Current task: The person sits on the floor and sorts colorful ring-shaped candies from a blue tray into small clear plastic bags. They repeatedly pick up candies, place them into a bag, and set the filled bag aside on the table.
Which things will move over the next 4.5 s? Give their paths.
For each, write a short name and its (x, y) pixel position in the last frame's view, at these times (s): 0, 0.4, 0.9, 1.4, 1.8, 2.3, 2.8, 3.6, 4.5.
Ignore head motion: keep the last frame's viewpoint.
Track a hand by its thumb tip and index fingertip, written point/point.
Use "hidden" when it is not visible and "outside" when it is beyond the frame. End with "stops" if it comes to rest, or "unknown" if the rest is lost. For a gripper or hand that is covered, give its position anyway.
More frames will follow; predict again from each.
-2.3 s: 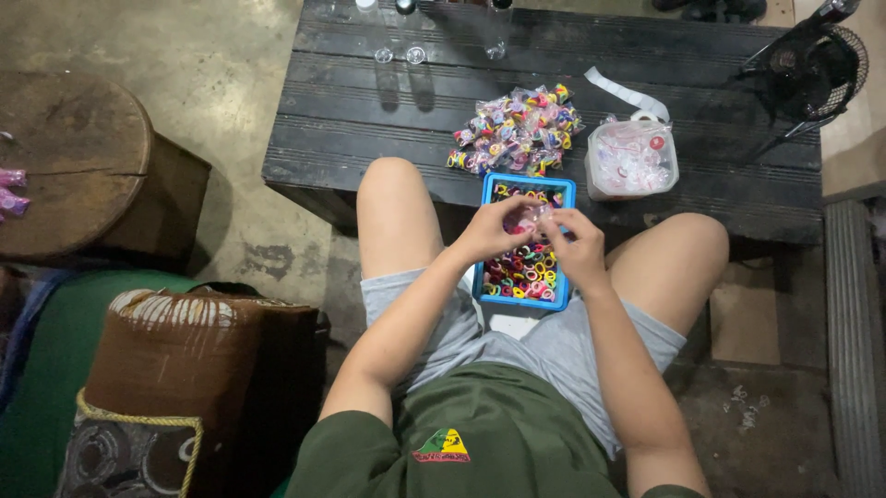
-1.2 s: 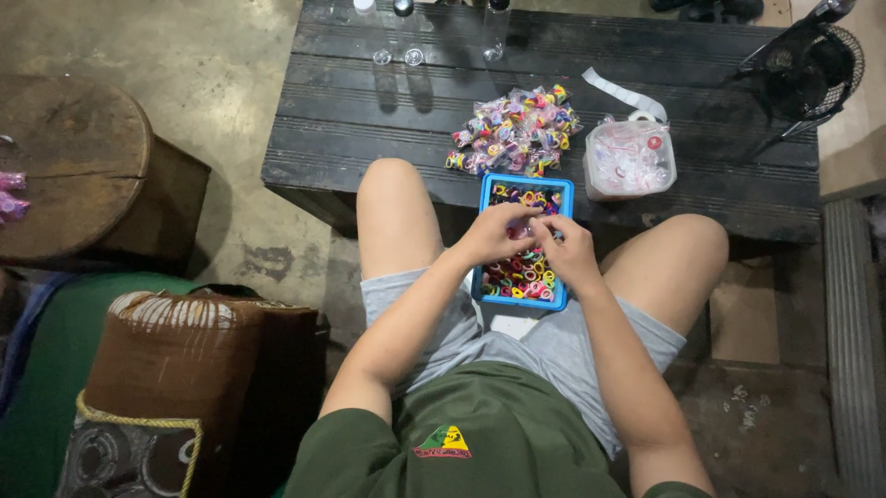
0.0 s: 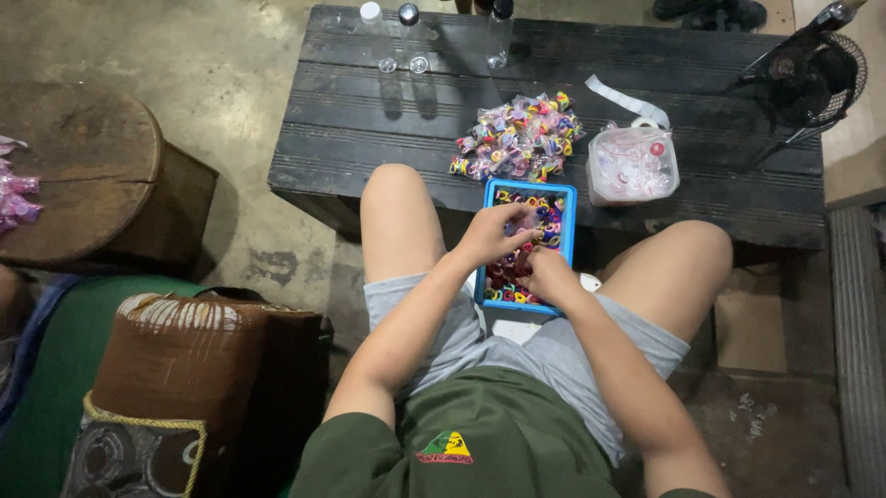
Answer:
right hand: (518, 280)/(526, 271) (526, 268)/(527, 262) (546, 227)/(551, 226) (542, 223)/(548, 219) (539, 227)/(543, 222) (530, 230)/(530, 227) (527, 230)/(530, 228) (546, 231)/(549, 228) (525, 272)/(529, 262)

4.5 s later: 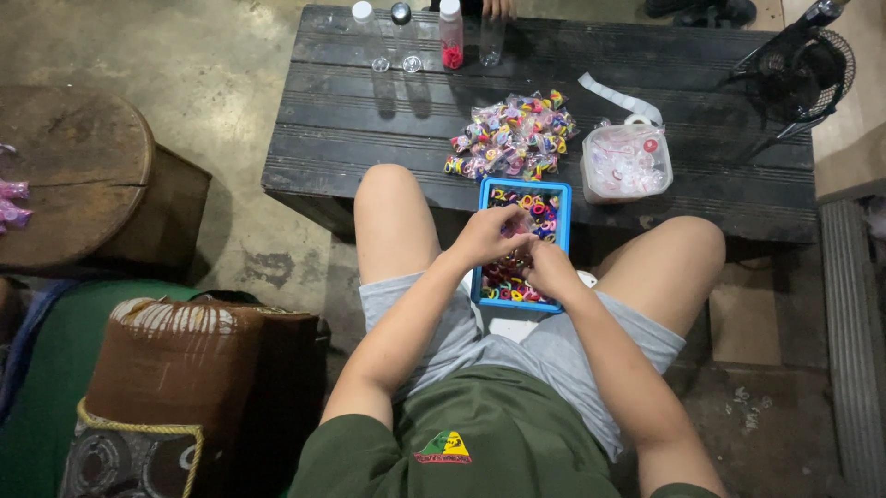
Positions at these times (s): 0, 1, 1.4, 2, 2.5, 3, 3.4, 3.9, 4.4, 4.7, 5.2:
pale green ring candy: hidden hidden (539, 246) (533, 228) (541, 217) (533, 220) (529, 225) hidden hidden hidden hidden
right hand: (521, 271)/(525, 261) (530, 250)/(527, 241) (528, 253)/(524, 238) (533, 237)/(531, 228) (545, 218)/(553, 203) (535, 222)/(542, 216) (531, 223)/(539, 217) (525, 226)/(525, 227) (521, 227)/(521, 235) (526, 224)/(524, 234) (519, 232)/(520, 241)

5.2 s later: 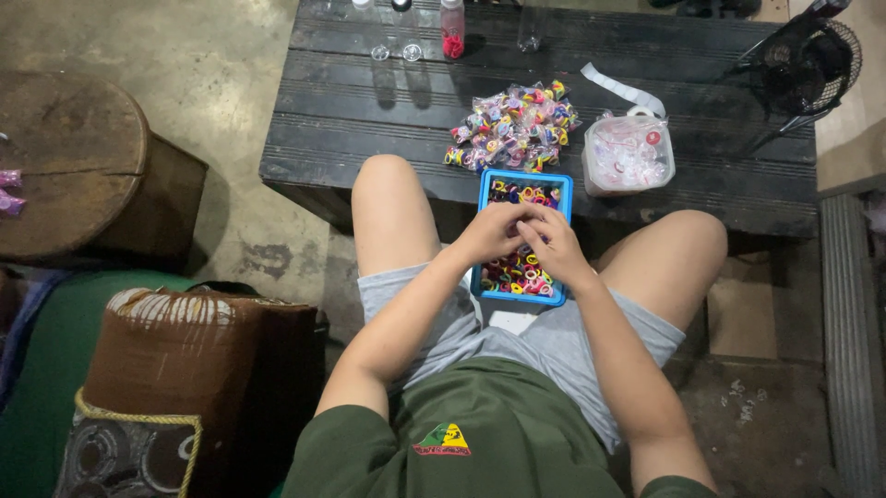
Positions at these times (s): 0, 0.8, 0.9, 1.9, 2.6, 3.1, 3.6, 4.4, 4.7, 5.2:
left hand: (531, 235)/(539, 219) (530, 228)/(533, 209) (529, 225)/(530, 207) (532, 226)/(530, 203) (529, 224)/(527, 201) (529, 233)/(533, 207) (530, 233)/(538, 206) (530, 231)/(536, 207) (532, 221)/(532, 197) (536, 221)/(531, 199)
right hand: (520, 224)/(521, 234) (536, 211)/(534, 211) (546, 206)/(544, 202) (524, 256)/(523, 253) (547, 211)/(547, 204) (534, 216)/(540, 211) (528, 219)/(527, 220) (526, 217)/(526, 218) (535, 220)/(540, 213) (515, 261)/(523, 254)

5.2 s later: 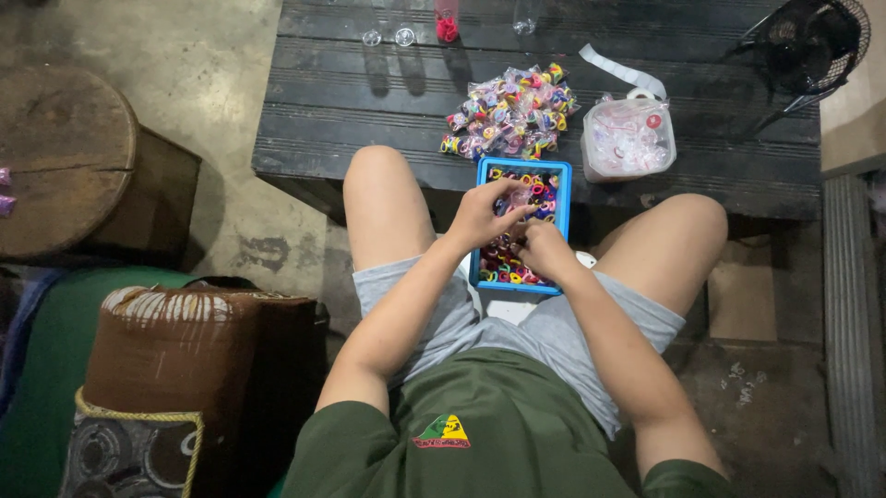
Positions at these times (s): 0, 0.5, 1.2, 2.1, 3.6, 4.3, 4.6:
small colorful ring candy: hidden (526, 230) (530, 202) hidden hidden hidden hidden
left hand: (532, 210)/(528, 188) (528, 210)/(527, 188) (526, 218)/(524, 199) (526, 225)/(532, 197) (522, 205)/(520, 194) (521, 207)/(521, 176) (527, 233)/(534, 188)
right hand: (512, 251)/(521, 243) (525, 235)/(523, 228) (534, 203)/(540, 200) (524, 207)/(526, 206) (533, 198)/(536, 198) (530, 200)/(539, 199) (519, 210)/(526, 214)

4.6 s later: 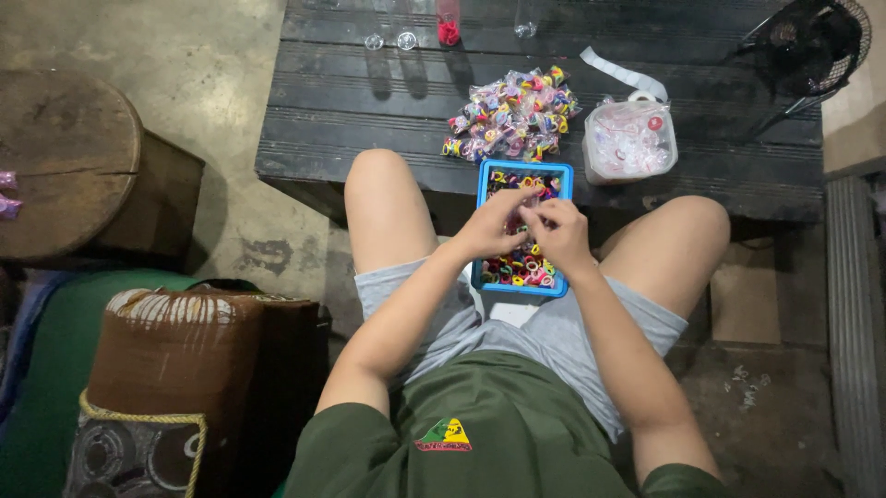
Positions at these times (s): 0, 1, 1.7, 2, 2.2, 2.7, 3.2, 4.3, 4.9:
pink ring candy: hidden hidden hidden hidden hidden hidden (528, 234) (536, 204) hidden
left hand: (529, 235)/(537, 190) (527, 223)/(532, 199) (526, 223)/(531, 203) (525, 225)/(532, 204) (522, 220)/(526, 197) (527, 215)/(524, 192) (527, 216)/(526, 193) (530, 227)/(533, 202) (530, 224)/(532, 201)
right hand: (521, 212)/(528, 215) (521, 210)/(524, 220) (520, 210)/(528, 221) (520, 210)/(528, 222) (529, 204)/(531, 204) (524, 248)/(524, 244) (525, 242)/(525, 237) (536, 200)/(544, 198) (532, 204)/(533, 208)

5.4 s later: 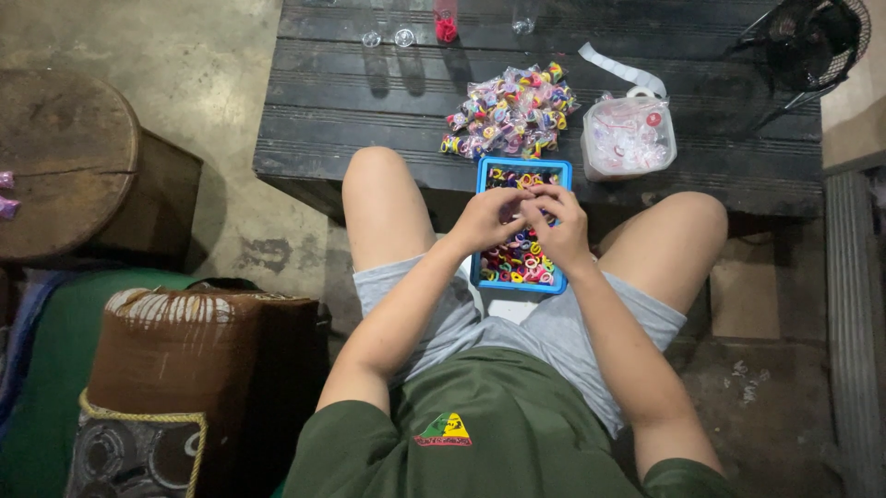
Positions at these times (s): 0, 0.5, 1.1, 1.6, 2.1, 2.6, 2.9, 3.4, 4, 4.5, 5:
small clear plastic bag: (518, 209) (527, 201) (526, 197) (525, 196) (523, 194) (528, 191) (523, 208) (520, 209) (534, 199) (554, 198) (544, 197)
left hand: (530, 221)/(534, 198) (533, 219)/(533, 188) (526, 205)/(524, 193) (525, 207)/(525, 202) (521, 200)/(520, 200) (527, 199)/(517, 164) (530, 223)/(535, 179) (532, 224)/(537, 194) (542, 219)/(548, 197) (558, 221)/(563, 194) (546, 216)/(551, 193)
right hand: (525, 203)/(526, 209) (533, 200)/(533, 206) (532, 197)/(541, 194) (529, 201)/(538, 196) (527, 198)/(536, 193) (535, 199)/(541, 193) (525, 204)/(532, 202) (524, 206)/(527, 207) (536, 205)/(542, 213) (551, 198)/(558, 208) (544, 198)/(550, 194)

